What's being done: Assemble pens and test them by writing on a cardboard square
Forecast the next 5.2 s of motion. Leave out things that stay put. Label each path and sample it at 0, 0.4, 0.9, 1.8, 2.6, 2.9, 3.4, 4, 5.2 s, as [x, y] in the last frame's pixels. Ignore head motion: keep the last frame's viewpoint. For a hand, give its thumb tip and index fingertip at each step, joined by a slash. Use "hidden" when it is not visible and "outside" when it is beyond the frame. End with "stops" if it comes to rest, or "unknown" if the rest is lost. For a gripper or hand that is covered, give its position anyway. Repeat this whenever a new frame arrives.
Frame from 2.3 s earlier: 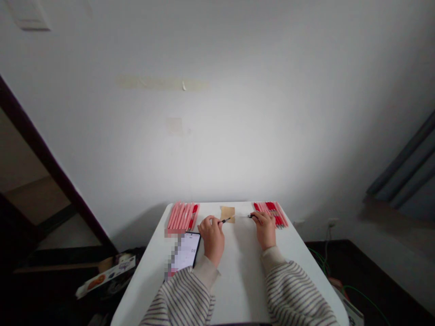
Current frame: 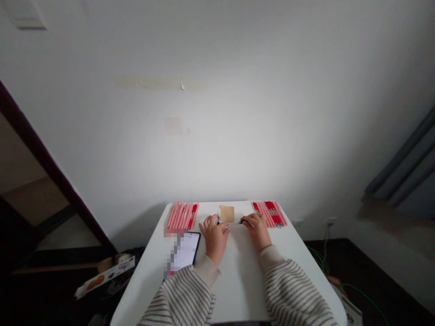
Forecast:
right hand: [243, 219]/[240, 219] [241, 221]/[237, 220] [241, 221]/[238, 221] [247, 215]/[244, 216] [247, 216]/[244, 217] [247, 216]/[244, 217] [247, 216]/[243, 217] [243, 219]/[239, 218] [250, 215]/[247, 214]

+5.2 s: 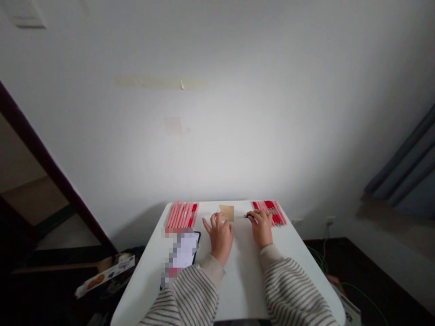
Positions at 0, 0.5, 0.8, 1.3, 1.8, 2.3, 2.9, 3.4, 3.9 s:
black pen cap: [248, 216] [248, 216] [248, 216] [244, 219] [242, 225] [239, 225] [237, 219] stops
left hand: [230, 227]/[231, 227] [231, 227]/[231, 227] [231, 227]/[231, 228] [231, 227]/[231, 226] [223, 223]/[223, 220] [219, 224]/[216, 222] stops
right hand: [250, 214]/[247, 213] [250, 214]/[247, 214] [250, 214]/[247, 214] [247, 218]/[243, 217] [244, 223]/[239, 223] [241, 224]/[237, 222] [239, 224]/[231, 218] [241, 225]/[235, 214] [242, 226]/[237, 215]

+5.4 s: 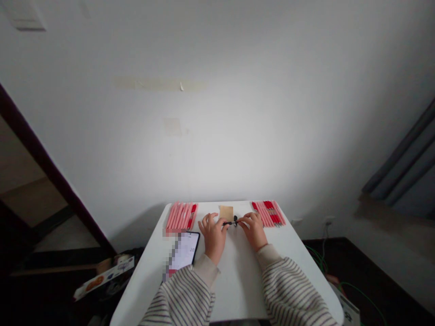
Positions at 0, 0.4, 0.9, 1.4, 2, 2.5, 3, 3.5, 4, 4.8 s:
clear pen barrel with black grip: [227, 223] [225, 222] [222, 220] [221, 220] [220, 219] [218, 218] [214, 220] [214, 221] [214, 221] hidden
left hand: [227, 226]/[227, 222] [224, 224]/[225, 221] [221, 222]/[222, 219] [220, 221]/[219, 218] [219, 221]/[218, 218] [218, 220]/[217, 218] [214, 221]/[211, 222] [214, 224]/[210, 223] [215, 224]/[212, 222] [221, 222]/[222, 218]

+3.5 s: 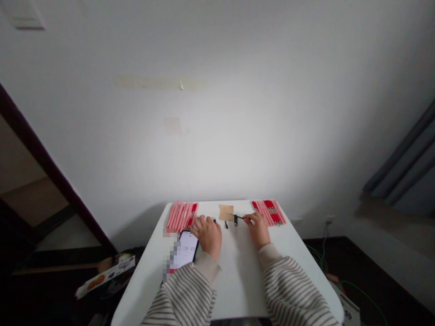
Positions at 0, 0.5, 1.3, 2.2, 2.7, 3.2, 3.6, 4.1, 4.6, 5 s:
thin pen refill: [237, 216] [237, 215] [234, 220] [237, 216] [237, 216] [237, 216] [237, 216] [234, 220] [232, 222] [226, 216]
left hand: [214, 223]/[211, 222] [216, 223]/[212, 221] [221, 221]/[222, 217] [217, 223]/[218, 224] [216, 224]/[217, 224] [216, 224]/[217, 224] [216, 224]/[216, 224] [224, 224]/[222, 217] [225, 223]/[226, 222] [218, 221]/[219, 220]

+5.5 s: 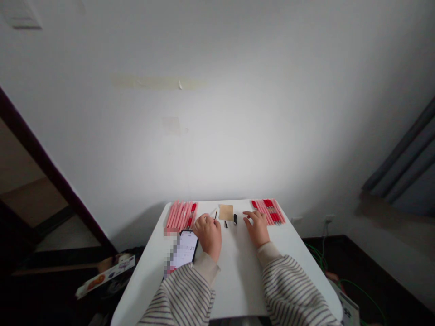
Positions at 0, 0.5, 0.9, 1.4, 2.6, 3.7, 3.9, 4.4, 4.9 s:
right hand: [246, 217]/[243, 213] [246, 217]/[243, 214] [247, 217]/[243, 214] [246, 217]/[243, 214] [245, 219]/[240, 214] [241, 223]/[236, 215] [236, 222]/[233, 216] [233, 224]/[229, 219] [239, 218]/[237, 214]

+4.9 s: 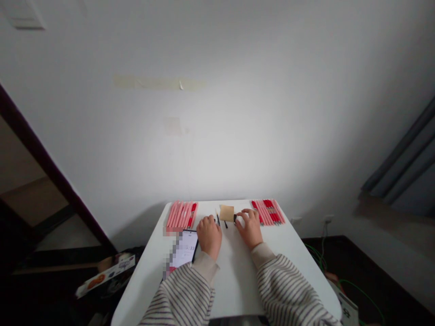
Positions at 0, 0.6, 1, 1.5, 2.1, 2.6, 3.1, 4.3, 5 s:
left hand: [214, 225]/[214, 222] [226, 227]/[225, 223] [225, 226]/[225, 224] [226, 223]/[226, 222] [228, 224]/[228, 222] [228, 224]/[229, 222] [228, 225]/[230, 223] [227, 224]/[230, 222] [225, 223]/[227, 221]
right hand: [238, 219]/[236, 214] [243, 220]/[244, 220] [243, 221]/[243, 222] [240, 217]/[240, 219] [238, 219]/[237, 220] stops

